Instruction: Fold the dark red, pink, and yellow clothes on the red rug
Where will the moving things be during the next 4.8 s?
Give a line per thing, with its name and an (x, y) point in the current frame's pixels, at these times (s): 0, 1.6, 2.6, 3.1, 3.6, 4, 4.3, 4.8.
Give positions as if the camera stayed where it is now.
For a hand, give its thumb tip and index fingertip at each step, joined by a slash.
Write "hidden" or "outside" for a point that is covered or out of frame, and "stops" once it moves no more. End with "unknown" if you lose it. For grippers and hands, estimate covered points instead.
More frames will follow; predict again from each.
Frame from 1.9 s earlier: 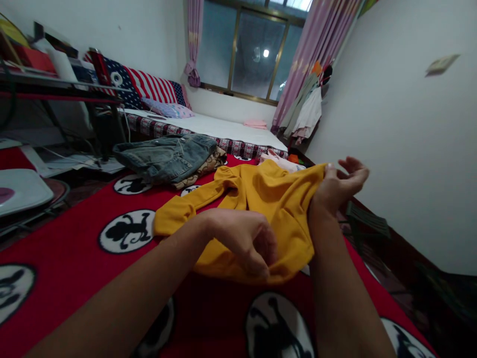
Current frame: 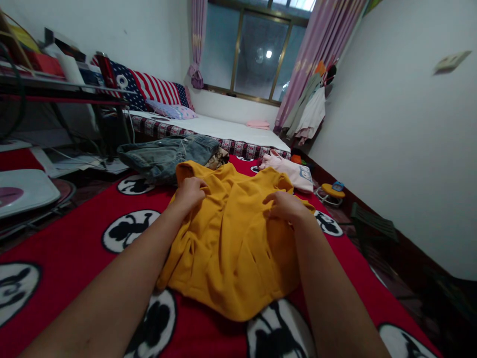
yellow long-sleeved top: (233, 237) (234, 223) (238, 254) (238, 251) (244, 254) (242, 251) (241, 251) (246, 250)
left hand: (202, 192)/(206, 186) (174, 206)/(173, 205) (150, 301)/(164, 288) (198, 193)/(204, 183) (185, 191)/(181, 195) (208, 189)/(205, 175) (211, 190)/(208, 186) (236, 189)/(231, 170)
right hand: (269, 215)/(265, 203) (284, 268)/(277, 246) (333, 287)/(335, 299) (304, 215)/(306, 200) (318, 218)/(320, 217) (283, 196)/(298, 184) (278, 199)/(284, 197) (278, 194)/(285, 184)

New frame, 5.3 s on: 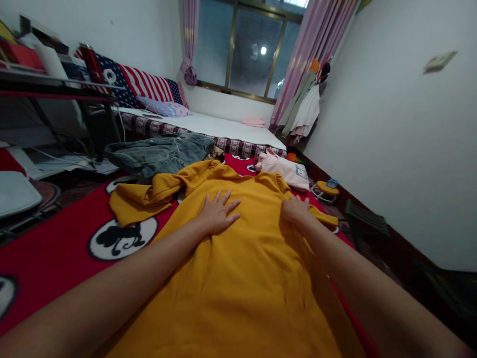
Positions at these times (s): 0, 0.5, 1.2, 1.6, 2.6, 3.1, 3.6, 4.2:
yellow long-sleeved top: (246, 249) (236, 246) (231, 239) (234, 247) (242, 256) (255, 231) (261, 237) (257, 225)
left hand: (240, 215)/(239, 200) (237, 214)/(235, 201) (151, 203)/(147, 194) (200, 129)/(201, 127) (158, 271)/(154, 273) (266, 272)/(262, 278) (252, 227)/(247, 209) (251, 227)/(249, 210)
right hand: (279, 206)/(280, 202) (247, 207)/(247, 198) (245, 205)/(243, 205) (247, 206)/(246, 212) (255, 187)/(249, 185) (273, 196)/(273, 186) (292, 194)/(292, 187) (230, 167)/(240, 164)

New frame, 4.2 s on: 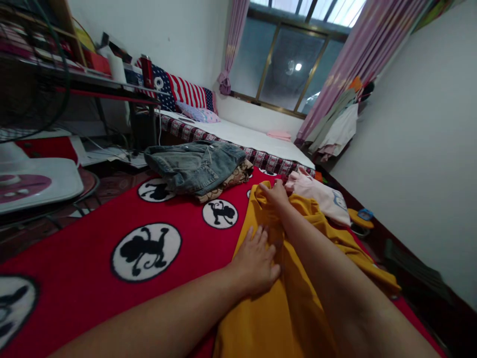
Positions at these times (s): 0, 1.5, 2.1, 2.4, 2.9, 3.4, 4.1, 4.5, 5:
yellow long-sleeved top: (287, 261) (296, 284) (292, 312) (289, 306) (297, 299) (299, 291) (297, 288) (300, 296) (300, 295)
left hand: (284, 266)/(280, 241) (286, 265)/(282, 240) (264, 232)/(272, 226) (269, 237)/(278, 235) (282, 271)/(281, 248) (290, 284)/(288, 257) unknown
right hand: (261, 184)/(271, 181) (285, 205)/(284, 196) (293, 292)/(277, 286) (292, 295)/(279, 297) (304, 247)/(295, 227) (329, 230)/(331, 213) (324, 238)/(322, 228) (314, 247)/(311, 249) (310, 244)/(317, 218)

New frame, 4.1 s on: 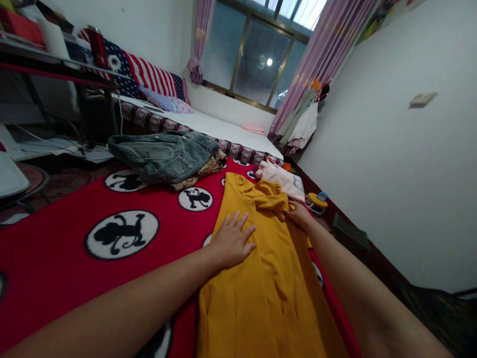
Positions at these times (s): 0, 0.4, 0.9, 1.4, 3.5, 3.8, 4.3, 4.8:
yellow long-sleeved top: (265, 254) (263, 254) (264, 255) (264, 256) (263, 274) (264, 255) (253, 258) (252, 250)
right hand: (284, 212)/(283, 205) (274, 217)/(273, 220) (273, 217)/(279, 197) (340, 200)/(341, 197) (289, 227)/(290, 229) (286, 190)/(279, 195) (255, 290)/(251, 258) (245, 286)/(249, 274)

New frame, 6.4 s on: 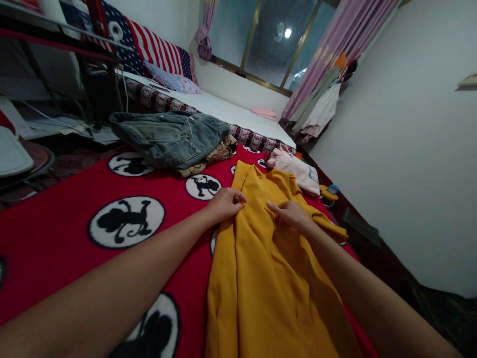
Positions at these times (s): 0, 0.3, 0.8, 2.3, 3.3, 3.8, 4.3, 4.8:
yellow long-sleeved top: (265, 249) (267, 252) (273, 244) (270, 249) (277, 226) (278, 231) (273, 249) (267, 250)
left hand: (239, 206)/(246, 204) (239, 198)/(247, 195) (244, 218)/(260, 225) (255, 242)/(244, 245) unknown
right hand: (267, 207)/(277, 221) (282, 191)/(282, 194) (262, 317)/(255, 280) (274, 220)/(274, 213) (242, 239)/(237, 238) (244, 238)/(239, 236) (298, 222)/(294, 214) (331, 236)/(332, 234)

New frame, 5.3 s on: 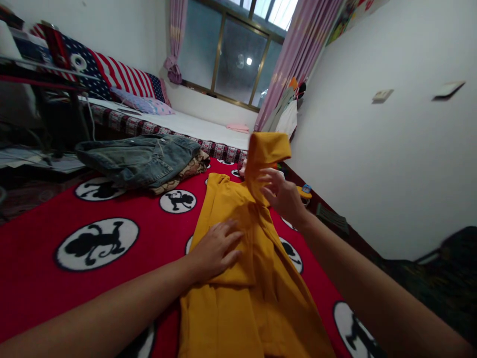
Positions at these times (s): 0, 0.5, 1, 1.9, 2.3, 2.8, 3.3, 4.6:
yellow long-sleeved top: (244, 254) (241, 252) (236, 245) (231, 246) (228, 224) (227, 223) (227, 220) (224, 236)
left hand: (240, 253)/(244, 236) (227, 230)/(233, 218) (211, 192)/(212, 194) (240, 217)/(242, 214) (251, 249)/(248, 244) (253, 249)/(249, 244) (252, 249)/(249, 245) (175, 170)/(175, 168)
right hand: (266, 188)/(264, 174) (286, 272)/(285, 252) (287, 273)/(278, 259) (259, 218)/(258, 215) (262, 189)/(262, 184) (252, 186)/(251, 188) (238, 186)/(234, 185) (243, 185)/(243, 184)

